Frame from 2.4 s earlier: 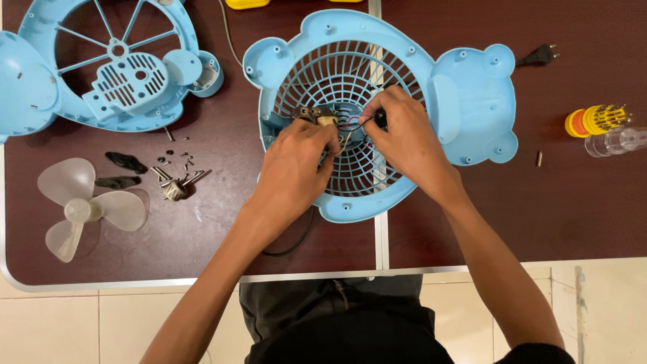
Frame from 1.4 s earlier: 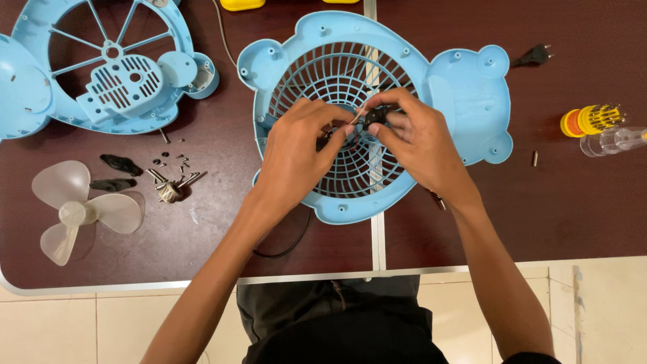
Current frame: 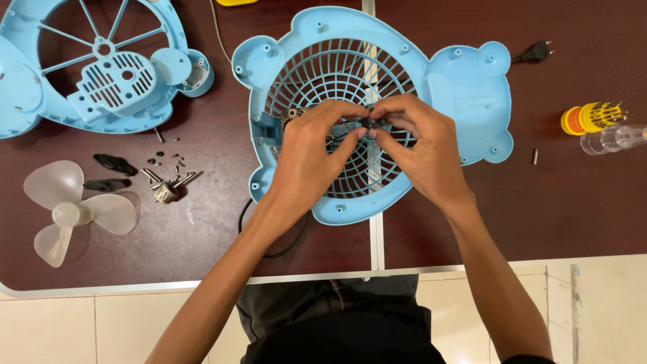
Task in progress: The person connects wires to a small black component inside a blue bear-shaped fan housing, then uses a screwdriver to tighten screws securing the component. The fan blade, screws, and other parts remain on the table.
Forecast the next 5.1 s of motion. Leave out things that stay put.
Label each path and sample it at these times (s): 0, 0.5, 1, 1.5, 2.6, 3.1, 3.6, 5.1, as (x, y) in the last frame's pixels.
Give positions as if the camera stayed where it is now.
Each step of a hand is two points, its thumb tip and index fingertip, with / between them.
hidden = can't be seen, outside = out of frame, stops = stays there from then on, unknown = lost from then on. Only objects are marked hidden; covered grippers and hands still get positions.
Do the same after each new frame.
left hand: (363, 133)/(363, 113) (360, 132)/(362, 121) (357, 139)/(356, 133) (355, 139)/(359, 129) (347, 133)/(354, 119) (351, 136)/(357, 124) (349, 131)/(355, 125) (348, 127)/(349, 124)

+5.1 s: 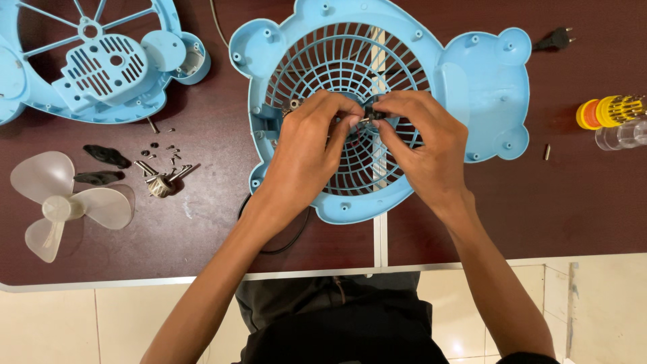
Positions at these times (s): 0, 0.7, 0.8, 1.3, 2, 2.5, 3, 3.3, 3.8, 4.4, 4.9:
left hand: (355, 118)/(357, 115) (351, 123)/(355, 114) (352, 122)/(356, 115) (354, 118)/(356, 113) (356, 115)/(356, 110) (359, 121)/(362, 112) (362, 127)/(365, 117) (361, 125)/(366, 117) (363, 131)/(364, 121) (339, 136)/(355, 120) (337, 140)/(356, 118)
right hand: (376, 123)/(378, 105) (375, 123)/(377, 105) (375, 123)/(377, 105) (374, 124)/(373, 106) (367, 131)/(373, 103) (366, 127)/(373, 107) (366, 132)/(375, 113) (367, 131)/(375, 110) (369, 133)/(368, 107) (365, 137)/(364, 106) (366, 140)/(363, 112)

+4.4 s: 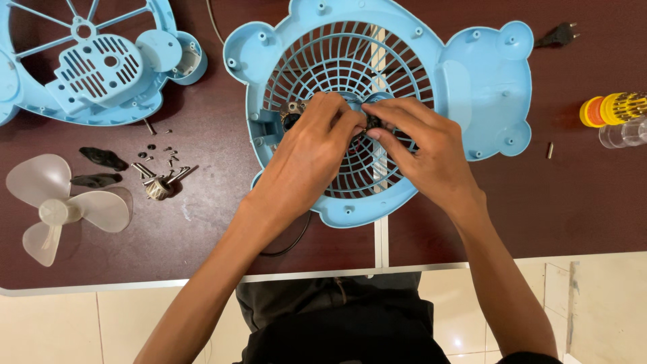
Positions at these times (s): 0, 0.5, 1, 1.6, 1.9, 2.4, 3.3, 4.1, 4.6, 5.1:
left hand: (340, 136)/(357, 120) (339, 139)/(358, 117) (341, 136)/(366, 108) (348, 136)/(365, 110) (343, 136)/(368, 98) (357, 138)/(370, 102) (366, 138)/(375, 103) (368, 137)/(373, 113) stops
right hand: (367, 136)/(366, 105) (368, 140)/(365, 111) (368, 143)/(366, 114) (371, 142)/(368, 119) (370, 140)/(369, 117) (371, 140)/(369, 117) (376, 137)/(373, 110) (375, 138)/(370, 116) stops

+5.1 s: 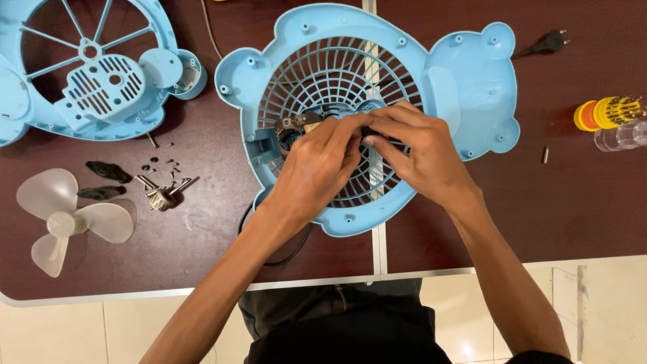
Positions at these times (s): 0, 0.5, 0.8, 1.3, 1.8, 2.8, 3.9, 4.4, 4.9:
small black switch component: (369, 131) (370, 126) (370, 117) (367, 120) (365, 121) stops
left hand: (356, 142)/(365, 116) (357, 141)/(364, 114) (356, 135)/(356, 115) (354, 134)/(352, 122) (346, 136)/(353, 121) (348, 139)/(350, 124) (346, 133)/(347, 122) (350, 133)/(353, 124) (343, 131)/(347, 122)
right hand: (365, 142)/(363, 124) (365, 139)/(364, 117) (366, 129)/(364, 107) (361, 134)/(360, 112) (360, 133)/(354, 108) (359, 136)/(358, 113) stops

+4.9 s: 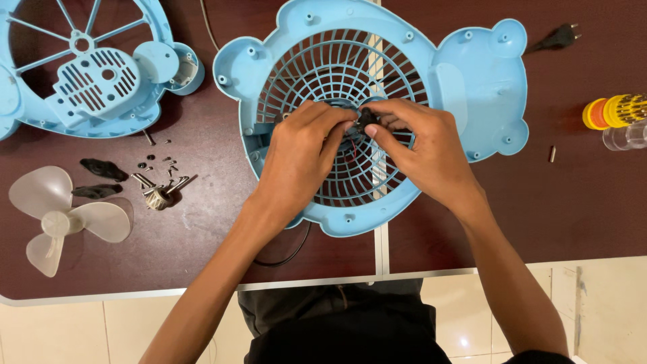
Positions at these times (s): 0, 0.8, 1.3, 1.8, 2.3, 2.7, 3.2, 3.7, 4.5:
left hand: (347, 126)/(351, 117) (343, 137)/(350, 120) (329, 134)/(351, 100) (341, 127)/(352, 101) (345, 136)/(347, 121) stops

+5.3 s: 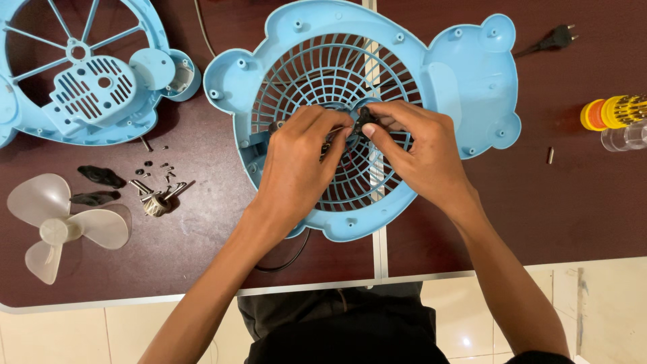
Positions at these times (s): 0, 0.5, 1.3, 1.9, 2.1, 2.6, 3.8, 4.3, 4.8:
small black switch component: (367, 118) (366, 121) (371, 122) (370, 122) (370, 122) (369, 123) (367, 123) (378, 126) (373, 123)
left hand: (346, 133)/(347, 123) (344, 132)/(349, 120) (352, 139)/(351, 116) (352, 138)/(347, 118) (350, 140)/(345, 118) (346, 137)/(346, 118) (343, 132)/(352, 107) (340, 144)/(364, 105) (332, 143)/(362, 96)

